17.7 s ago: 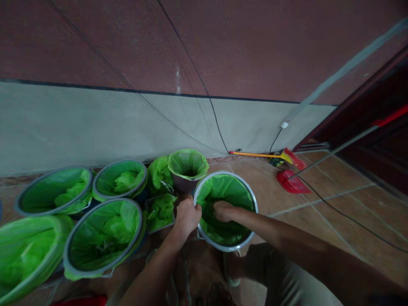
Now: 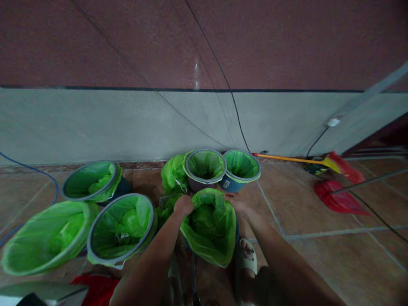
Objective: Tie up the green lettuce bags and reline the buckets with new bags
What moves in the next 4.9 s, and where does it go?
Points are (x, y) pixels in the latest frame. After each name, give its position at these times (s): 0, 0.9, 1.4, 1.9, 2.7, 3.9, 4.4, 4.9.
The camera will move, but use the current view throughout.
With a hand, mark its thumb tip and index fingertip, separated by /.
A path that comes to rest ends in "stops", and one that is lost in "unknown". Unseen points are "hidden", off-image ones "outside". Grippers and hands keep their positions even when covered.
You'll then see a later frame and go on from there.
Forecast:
green drawstring bag of lettuce: (209, 224) (214, 221) (217, 221) (218, 219) (218, 219) (223, 228) (216, 217) (215, 223)
left hand: (192, 203)/(192, 207) (185, 212)/(185, 214) (185, 202)/(181, 195) (224, 260)/(224, 256) (189, 208)/(187, 207) (211, 228)/(206, 225) (187, 206)/(189, 210) (213, 188)/(214, 190)
right hand: (220, 197)/(219, 198) (241, 212)/(240, 208) (246, 213)/(247, 210) (243, 205)/(241, 208) (235, 209)/(238, 210) unknown

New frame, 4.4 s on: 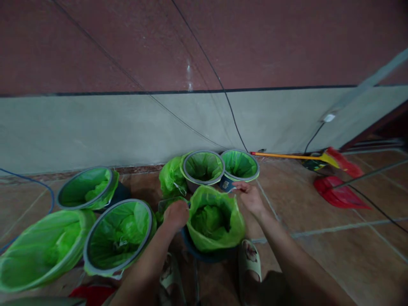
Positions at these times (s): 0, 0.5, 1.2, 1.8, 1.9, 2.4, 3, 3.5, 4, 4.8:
green drawstring bag of lettuce: (214, 220) (212, 227) (220, 232) (223, 234) (222, 233) (213, 228) (217, 235) (220, 232) (215, 228) (217, 234)
left hand: (185, 210)/(187, 214) (209, 191)/(211, 192) (221, 207)/(222, 212) (225, 214)/(227, 219) (227, 213)/(227, 219) (213, 198)/(214, 207) (213, 205)/(219, 206) (215, 199)/(219, 195) (205, 200)/(205, 208) (222, 204)/(223, 205)
right hand: (232, 191)/(231, 186) (216, 202)/(213, 187) (231, 181)/(228, 185) (221, 195)/(214, 188) (219, 194)/(214, 187) (220, 205)/(219, 210) (218, 207)/(211, 210) (218, 198)/(214, 199) (229, 201)/(228, 204) (223, 189)/(217, 202)

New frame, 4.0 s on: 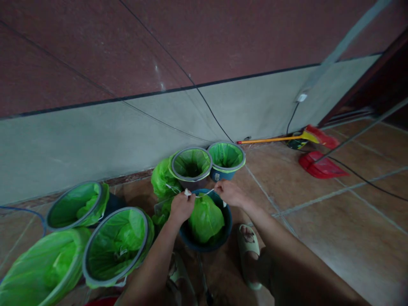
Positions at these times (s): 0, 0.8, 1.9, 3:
green drawstring bag of lettuce: (206, 219) (207, 224) (204, 224) (202, 228)
left hand: (193, 195)/(194, 202) (208, 195)/(210, 196) (201, 197)/(206, 194) (205, 194)/(206, 195)
right hand: (217, 191)/(216, 195) (206, 181)/(204, 194) (208, 198)/(209, 202) (201, 195)/(207, 200)

